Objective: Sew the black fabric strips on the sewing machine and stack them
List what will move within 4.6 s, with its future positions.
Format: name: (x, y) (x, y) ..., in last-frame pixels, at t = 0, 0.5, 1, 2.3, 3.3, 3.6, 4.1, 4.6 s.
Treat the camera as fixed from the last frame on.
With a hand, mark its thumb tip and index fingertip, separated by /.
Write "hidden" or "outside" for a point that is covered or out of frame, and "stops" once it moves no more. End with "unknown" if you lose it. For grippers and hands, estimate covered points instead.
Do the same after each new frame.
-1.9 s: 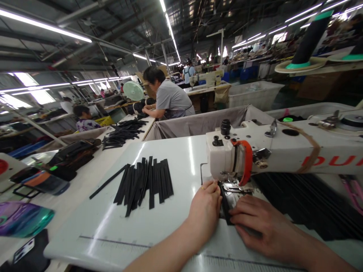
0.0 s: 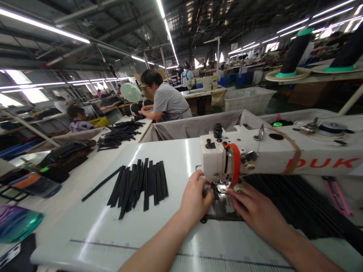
black fabric strip: (213, 189) (163, 170) (168, 180) stops
black fabric strip: hidden hidden (252, 190) (224, 235) (226, 236) (225, 229) (217, 201) (214, 190)
left hand: (214, 191)/(215, 186) (176, 176)/(178, 179) (229, 208)/(221, 211) (214, 196)/(217, 200) (213, 197)/(219, 198) (215, 193)/(218, 196) stops

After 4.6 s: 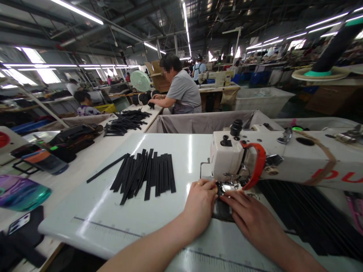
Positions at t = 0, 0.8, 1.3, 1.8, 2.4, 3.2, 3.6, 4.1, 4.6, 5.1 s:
black fabric strip: (219, 190) (220, 189) (218, 187) (218, 189) (207, 182) (223, 223) (223, 221) (223, 219) (222, 199) (220, 190)
pile of black fabric strips: (142, 174) (142, 174) (141, 174) (114, 163) (116, 159) stops
left hand: (219, 193)/(222, 198) (219, 192)/(220, 197) (192, 182)/(194, 172) (145, 159)/(150, 153) (204, 185)/(202, 187) (219, 202)/(223, 196) (219, 201)/(222, 195) (217, 198)/(221, 194) (218, 198)/(223, 195) (218, 197)/(224, 196)
right hand: (236, 207)/(221, 198) (235, 207)/(221, 196) (234, 208)/(222, 197) (234, 207)/(221, 197) (228, 219)/(215, 206) (231, 253)/(222, 213) (229, 246)/(221, 213) (232, 238)/(221, 210) (232, 223)/(227, 222) (230, 208)/(223, 196)

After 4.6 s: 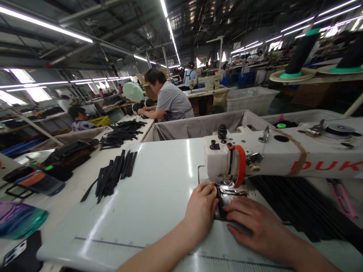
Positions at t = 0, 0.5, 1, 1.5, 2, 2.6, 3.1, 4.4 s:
black fabric strip: (220, 199) (218, 190) (217, 189) (217, 189) (212, 188) (199, 177) (197, 175) hidden
left hand: (217, 198)/(221, 195) (216, 198)/(222, 196) (217, 198)/(222, 193) (218, 199)/(224, 195) (218, 199)/(220, 191) (208, 192)/(214, 185) (212, 191)/(217, 190) outside
right hand: (231, 221)/(226, 221) (229, 207)/(220, 196) (230, 207)/(220, 195) (229, 207)/(220, 196) (228, 207)/(220, 197) (227, 207)/(220, 198) (227, 207)/(219, 197) outside

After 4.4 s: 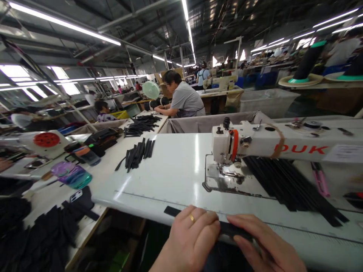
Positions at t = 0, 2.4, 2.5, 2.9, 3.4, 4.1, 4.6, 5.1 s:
black fabric strip: (222, 227) (150, 160) stops
black fabric strip: hidden hidden hidden (261, 180) (217, 197) (222, 194) (224, 198) (225, 198)
left hand: (218, 229)/(222, 228) (152, 158)/(150, 159) (150, 156)/(147, 155) (221, 175)/(220, 184) (223, 177)/(224, 178) (219, 177)/(224, 178) (219, 179)/(226, 179) (221, 177)/(226, 180)
right hand: (237, 235)/(230, 220) (256, 180)/(251, 180) (258, 173)/(253, 172) (266, 165)/(264, 167) (225, 201)/(214, 196) (230, 192)/(218, 184) (232, 191)/(218, 183) (233, 189)/(219, 181)

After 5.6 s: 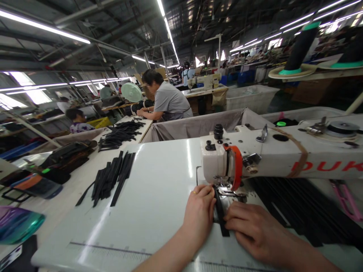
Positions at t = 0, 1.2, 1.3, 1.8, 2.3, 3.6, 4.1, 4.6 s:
black fabric strip: (220, 210) (217, 194) (216, 193) (203, 181) (221, 222) (220, 204) (217, 192) (216, 190)
left hand: (214, 198)/(221, 199) (215, 200)/(223, 200) (212, 195)/(219, 196) (203, 183)/(203, 191) (219, 215)/(220, 210) (218, 202)/(222, 202) (217, 202)/(223, 201) (215, 202)/(221, 196)
right hand: (235, 224)/(227, 232) (230, 205)/(218, 201) (230, 205)/(218, 200) (228, 213)/(215, 205) (232, 270)/(218, 227) (233, 230)/(226, 230) (227, 211)/(217, 199) (226, 209)/(214, 196)

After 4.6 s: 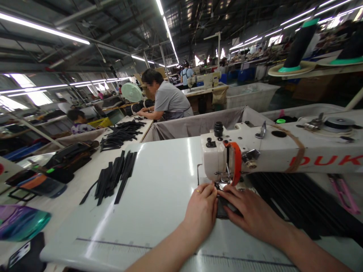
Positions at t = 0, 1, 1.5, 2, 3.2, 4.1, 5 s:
black fabric strip: (217, 187) (217, 187) (187, 167) (169, 176) stops
black fabric strip: hidden hidden (256, 182) (227, 211) (226, 232) (222, 211) (217, 190)
left hand: (216, 198)/(222, 193) (213, 201)/(221, 192) (192, 178)/(195, 177) (226, 193)/(223, 194) (216, 196)/(222, 201) (214, 193)/(221, 199) (215, 194)/(220, 198)
right hand: (227, 205)/(215, 193) (230, 202)/(221, 197) (256, 182)/(254, 179) (240, 217)/(232, 215) (235, 215)/(216, 205) (234, 213)/(226, 220) (233, 204)/(219, 199)

